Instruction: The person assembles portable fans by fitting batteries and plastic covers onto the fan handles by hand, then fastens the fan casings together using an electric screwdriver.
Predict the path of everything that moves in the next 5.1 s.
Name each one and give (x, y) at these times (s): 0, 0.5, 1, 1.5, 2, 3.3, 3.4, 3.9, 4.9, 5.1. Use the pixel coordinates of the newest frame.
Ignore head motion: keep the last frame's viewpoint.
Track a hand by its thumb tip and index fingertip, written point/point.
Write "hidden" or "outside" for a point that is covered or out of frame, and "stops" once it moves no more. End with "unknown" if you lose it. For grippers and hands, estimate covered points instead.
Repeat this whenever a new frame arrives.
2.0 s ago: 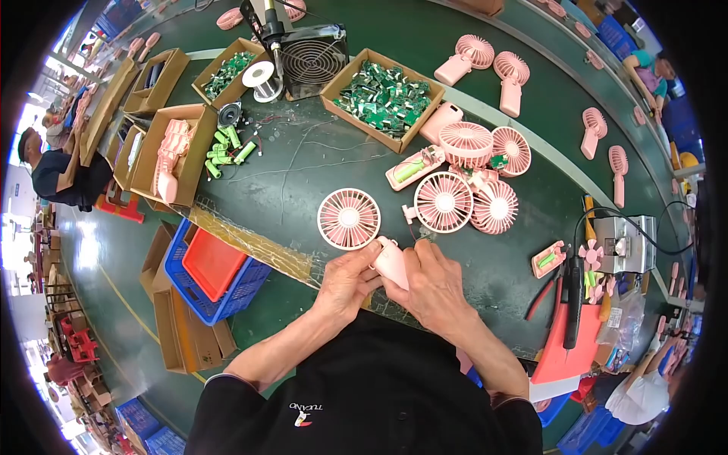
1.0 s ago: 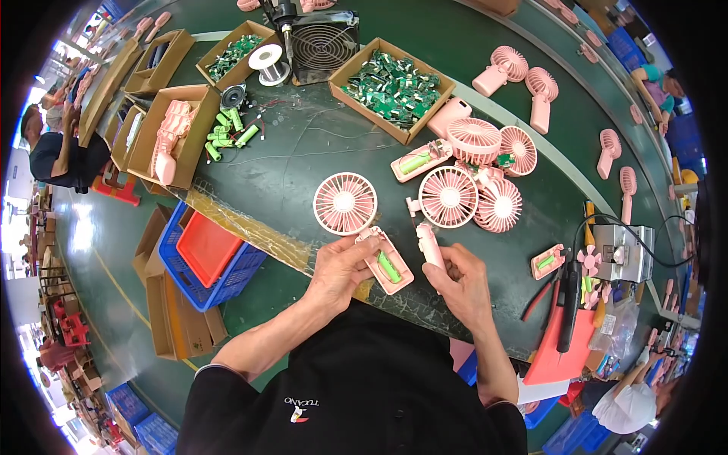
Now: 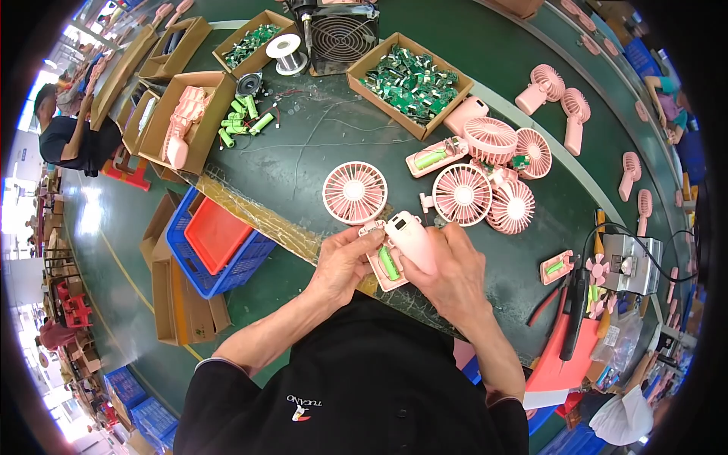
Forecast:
pink plastic handle cover: (412, 241) (407, 242) (428, 250) (453, 251) stops
left hand: (377, 232)/(385, 230) (381, 227)/(388, 226) (380, 228)/(387, 231) (383, 231)/(389, 222) (388, 236)/(391, 223) (384, 232)/(392, 219) (384, 232)/(392, 219) (382, 228)/(391, 214) (385, 229)/(396, 219) (386, 228)/(398, 219)
right hand: (411, 256)/(431, 238) (405, 255)/(425, 245) (424, 270)/(437, 247) (415, 273)/(424, 260) (404, 258)/(411, 254) (410, 254)/(417, 251) stops

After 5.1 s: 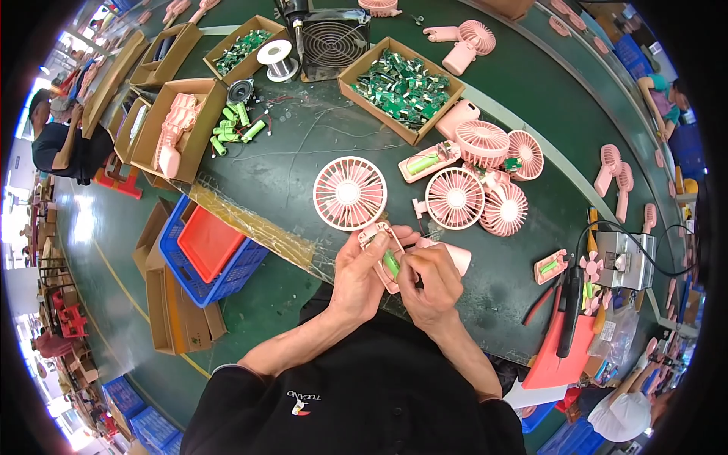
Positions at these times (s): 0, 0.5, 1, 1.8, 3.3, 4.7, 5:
pink fan with open handle and green battery: (356, 207) (359, 212) (360, 220) (361, 230) (357, 236) (357, 235) (366, 236)
pink plastic handle cover: (448, 255) (448, 255) (448, 255) (448, 255) (433, 258) (440, 269) (454, 271)
left hand: (380, 236)/(392, 226) (379, 234)/(391, 230) (377, 245)/(387, 244) (362, 256)/(374, 261) (364, 264)/(372, 268) (372, 261)/(382, 263) (377, 268)/(385, 263)
right hand: (408, 256)/(410, 257) (405, 257)/(410, 260) (405, 269)/(411, 261) (377, 263)/(376, 257) (421, 275)/(431, 254) (447, 286)/(446, 254) (395, 281)/(401, 271)

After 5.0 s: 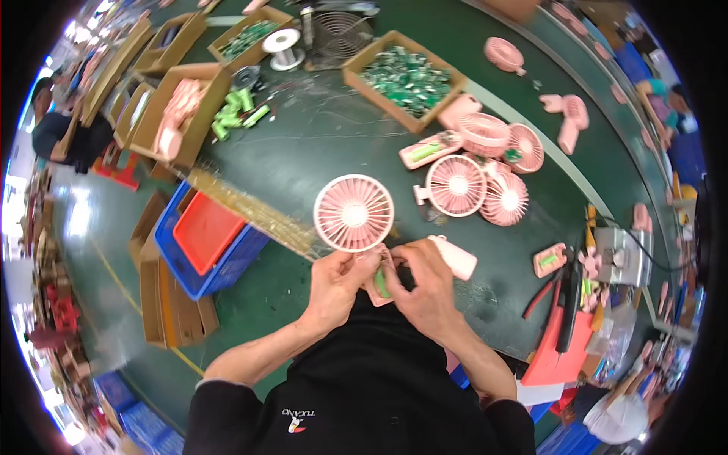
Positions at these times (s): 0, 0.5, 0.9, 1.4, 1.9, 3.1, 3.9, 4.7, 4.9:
pink fan with open handle and green battery: (358, 223) (354, 229) (349, 229) (359, 230) (351, 235) (350, 221) (341, 233) stops
yellow-handled screwdriver: hidden (608, 312) (604, 309) (605, 328) (466, 300) (575, 185) (408, 288) stops
pink fan head with wired circuit board: (504, 53) (504, 53) (504, 53) (504, 53) (504, 53) (563, 162) (546, 189) stops
pink handle shell with green battery: (552, 104) (552, 104) (552, 104) (552, 104) (552, 104) (542, 208) (524, 229) stops
left hand: (369, 255)/(377, 251) (360, 251)/(369, 253) (355, 249)/(362, 247) (369, 256)/(378, 254) (364, 257)/(375, 254) (360, 246)/(372, 243) (362, 256)/(375, 244) stops
right hand: (387, 268)/(393, 257) (514, 289)/(520, 285) (594, 301)/(601, 301) (599, 323)/(601, 325) (444, 301)/(454, 282) (560, 177)/(560, 181) (400, 286)/(404, 282) (399, 278)/(403, 278) (397, 277)/(404, 275)

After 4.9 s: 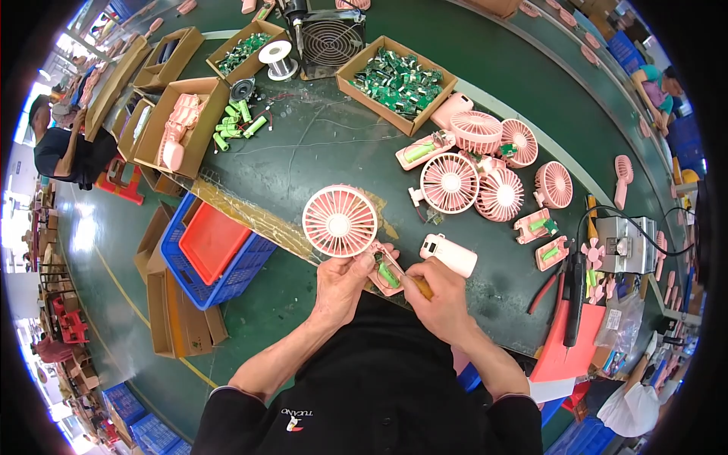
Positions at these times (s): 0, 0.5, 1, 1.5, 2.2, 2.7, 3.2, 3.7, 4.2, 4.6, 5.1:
pink fan with open handle and green battery: (348, 232) (351, 229) (355, 227) (363, 226) (371, 232) (370, 234) (364, 232) (355, 235) (355, 230) (357, 228) (363, 228)
yellow-handled screwdriver: (420, 284) (417, 281) (481, 273) (533, 280) (592, 287) stops
left hand: (368, 255)/(381, 244) (366, 253)/(381, 248) (372, 253)/(385, 247) (384, 255)/(396, 243) (391, 264)/(395, 250) (389, 263)/(395, 250) (386, 262)/(392, 246) (380, 260)/(385, 246) stops
right hand: (406, 276)/(412, 275) (409, 279)/(412, 273) (471, 272)/(474, 267) (533, 263)/(535, 256) (408, 258)/(412, 255) (406, 260)/(410, 256) (402, 264)/(405, 257) (399, 263)/(402, 251) (397, 258)/(394, 248) (398, 259)/(394, 254) (398, 256)/(397, 258)

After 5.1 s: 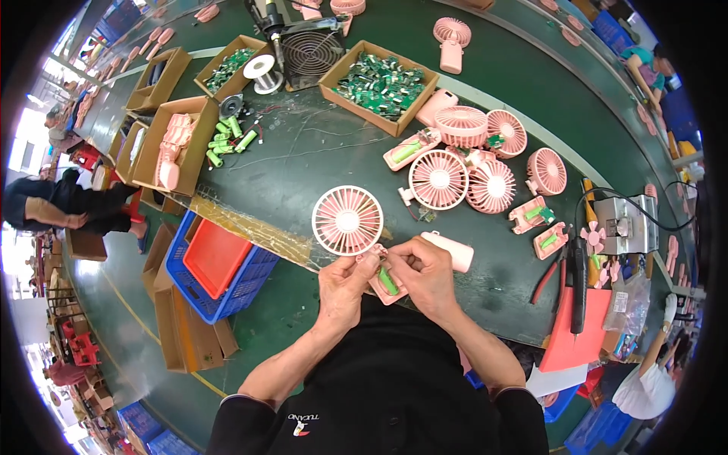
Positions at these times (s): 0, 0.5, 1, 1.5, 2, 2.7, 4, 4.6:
pink plastic handle cover: (449, 250) (436, 254) (445, 262) (428, 258) (446, 259) (446, 259) (446, 259) (428, 258)
right hand: (392, 256)/(391, 258) (450, 270)/(451, 242) (457, 278)/(456, 247) (430, 269)/(427, 243) (386, 254)/(392, 246) (382, 253)/(388, 251) (384, 257)/(391, 257) (428, 269)/(432, 243)

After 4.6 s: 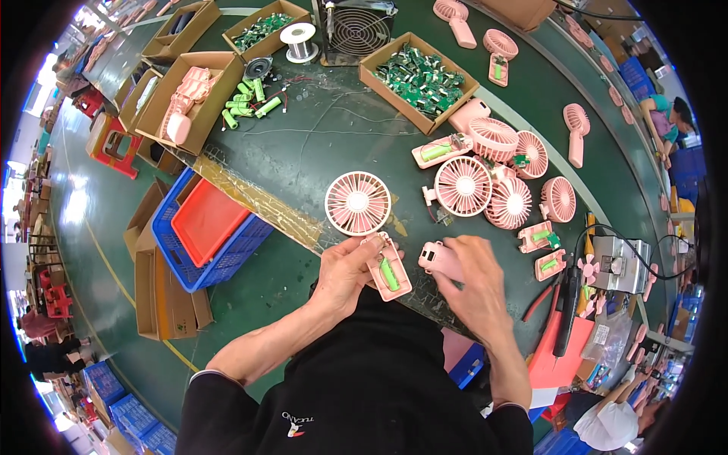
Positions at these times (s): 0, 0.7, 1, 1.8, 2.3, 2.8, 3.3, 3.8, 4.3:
pink fan with open handle and green battery: (364, 217) (367, 217) (366, 217) (370, 215) (380, 209) (379, 206) (370, 208) (367, 202) (363, 201)
pink plastic handle cover: (444, 262) (454, 273) (441, 270) (437, 267) (413, 260) (402, 253) (395, 249) (391, 241) (384, 235)
left hand: (379, 239)/(390, 240) (380, 238)/(390, 240) (388, 244)/(391, 241) (386, 240)/(392, 241) (371, 215)/(401, 227) (372, 216)/(401, 227) (379, 228)/(387, 230) (377, 221)/(383, 222) (367, 214)/(375, 215)
right hand: (440, 273)/(450, 247) (455, 292)/(464, 263) (440, 291)/(450, 262) (434, 291)/(442, 265) (410, 277)/(428, 252) (402, 269)/(418, 248) (393, 270)/(413, 260) (393, 264)/(408, 249) (387, 260)/(400, 244)

